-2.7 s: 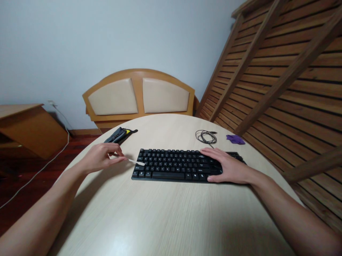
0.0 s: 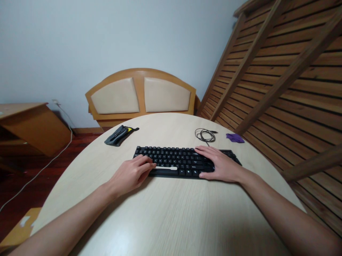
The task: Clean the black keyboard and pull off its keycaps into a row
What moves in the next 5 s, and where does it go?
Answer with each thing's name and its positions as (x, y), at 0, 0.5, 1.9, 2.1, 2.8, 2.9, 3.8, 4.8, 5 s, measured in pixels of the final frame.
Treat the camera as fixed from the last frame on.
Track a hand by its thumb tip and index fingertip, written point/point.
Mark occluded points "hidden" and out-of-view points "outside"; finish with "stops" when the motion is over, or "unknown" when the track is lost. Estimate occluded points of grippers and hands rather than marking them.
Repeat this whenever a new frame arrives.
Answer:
white toothbrush: (158, 167) (166, 172) (172, 173) (173, 173) (157, 170) (155, 169) (139, 166) (139, 162) (151, 163)
black keyboard: (184, 163) (179, 165) (177, 166) (177, 166) (177, 166) (177, 166) (177, 166) (175, 166) (173, 164)
left hand: (150, 169)/(156, 168) (156, 174)/(165, 170) (159, 177)/(170, 172) (159, 177)/(171, 172) (148, 173)/(153, 173) (145, 172)/(150, 172) (135, 165)/(133, 166) (134, 161)/(133, 163) (143, 164)/(147, 165)
right hand: (201, 176)/(194, 150) (194, 179)/(189, 152) (195, 182)/(188, 154) (195, 184)/(188, 154) (195, 183)/(187, 153) (196, 183)/(188, 153) (195, 182)/(188, 153) (200, 183)/(193, 151) (193, 183)/(190, 151)

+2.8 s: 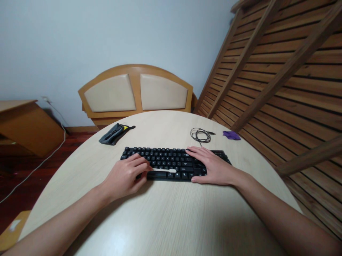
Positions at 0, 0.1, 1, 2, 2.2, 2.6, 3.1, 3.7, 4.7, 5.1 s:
white toothbrush: (154, 169) (152, 168) (136, 165) (136, 162) (148, 162) (172, 168) (179, 168) (184, 183) (184, 187) (191, 167)
left hand: (145, 172)/(150, 172) (141, 172)/(147, 172) (131, 165)/(129, 166) (130, 160)/(129, 162) (140, 164)/(144, 164) (157, 177)/(170, 170) (160, 190)/(178, 173) (180, 217)/(189, 194) (172, 221)/(190, 196) (183, 191)/(196, 179)
right hand: (193, 181)/(185, 151) (193, 181)/(185, 151) (193, 180)/(185, 151) (198, 181)/(190, 149) (191, 181)/(187, 149) (196, 185)/(189, 149) (202, 184)/(191, 149) (202, 185)/(191, 150) (203, 185)/(191, 151) (197, 153)/(196, 164)

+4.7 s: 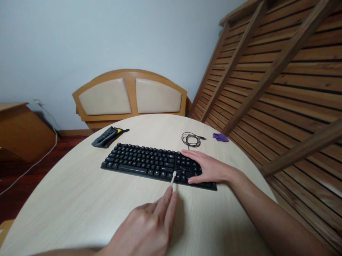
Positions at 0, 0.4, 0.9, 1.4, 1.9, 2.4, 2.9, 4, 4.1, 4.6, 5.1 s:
white toothbrush: (172, 185) (179, 166) (195, 148) (208, 163) (208, 160) (205, 156) (206, 155) (205, 154) (207, 154) (211, 153) (201, 156)
black keyboard: (159, 164) (159, 164) (159, 164) (159, 161) (159, 161) (156, 158) stops
left hand: (158, 217)/(177, 193) (170, 189)/(183, 178) (175, 180)/(182, 168) (174, 175)/(169, 158) (164, 173)/(164, 156) (159, 170)/(157, 148) (161, 166)/(156, 148) stops
right hand: (191, 184)/(181, 152) (184, 153)/(184, 164) (195, 149)/(194, 151) (209, 164)/(214, 169) (209, 160)/(210, 163) (206, 156)/(206, 158) (206, 156)/(206, 158) (206, 155)/(206, 157) (208, 154)/(208, 156) (213, 153)/(213, 155) (201, 157)/(202, 160)

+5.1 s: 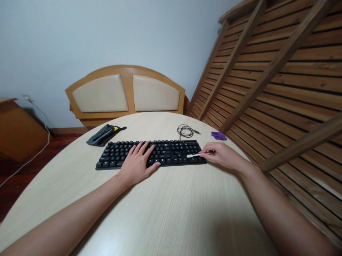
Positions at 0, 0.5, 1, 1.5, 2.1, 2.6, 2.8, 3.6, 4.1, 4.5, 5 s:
white toothbrush: (199, 154) (209, 155) (211, 154) (203, 147) (201, 149) (205, 156) (206, 157) (207, 158) (199, 151) (197, 146) (197, 144)
right hand: (200, 155)/(201, 158) (211, 155)/(212, 158) (214, 155)/(214, 157) (205, 149)/(199, 147) (201, 150)/(198, 150) (204, 155)/(207, 165) (205, 159)/(204, 164) (208, 160)/(204, 159) (198, 153)/(193, 148) (199, 148)/(195, 144) (201, 147)/(197, 142)

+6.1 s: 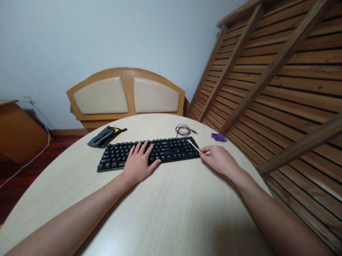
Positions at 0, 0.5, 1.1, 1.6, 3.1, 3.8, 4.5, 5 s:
white toothbrush: (199, 151) (199, 147) (194, 147) (195, 150) (198, 155) (201, 162) (205, 165) (199, 148)
right hand: (201, 153)/(197, 152) (202, 149)/(199, 146) (198, 151)/(193, 146) (200, 153)/(197, 152) (200, 158)/(197, 155) (204, 164)/(202, 162) (209, 168)/(208, 167) (202, 150)/(198, 150)

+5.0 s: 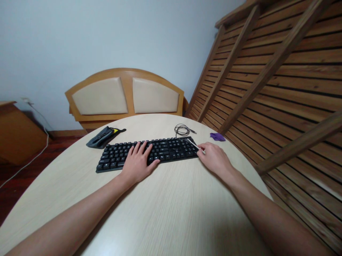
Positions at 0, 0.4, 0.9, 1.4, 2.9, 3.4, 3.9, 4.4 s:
white toothbrush: (198, 148) (194, 144) (194, 147) (194, 150) (200, 163) (202, 165) stops
right hand: (200, 150)/(197, 149) (198, 148)/(192, 143) (199, 152)/(194, 148) (199, 154)/(195, 151) (203, 166)/(198, 161) (205, 168)/(199, 163) stops

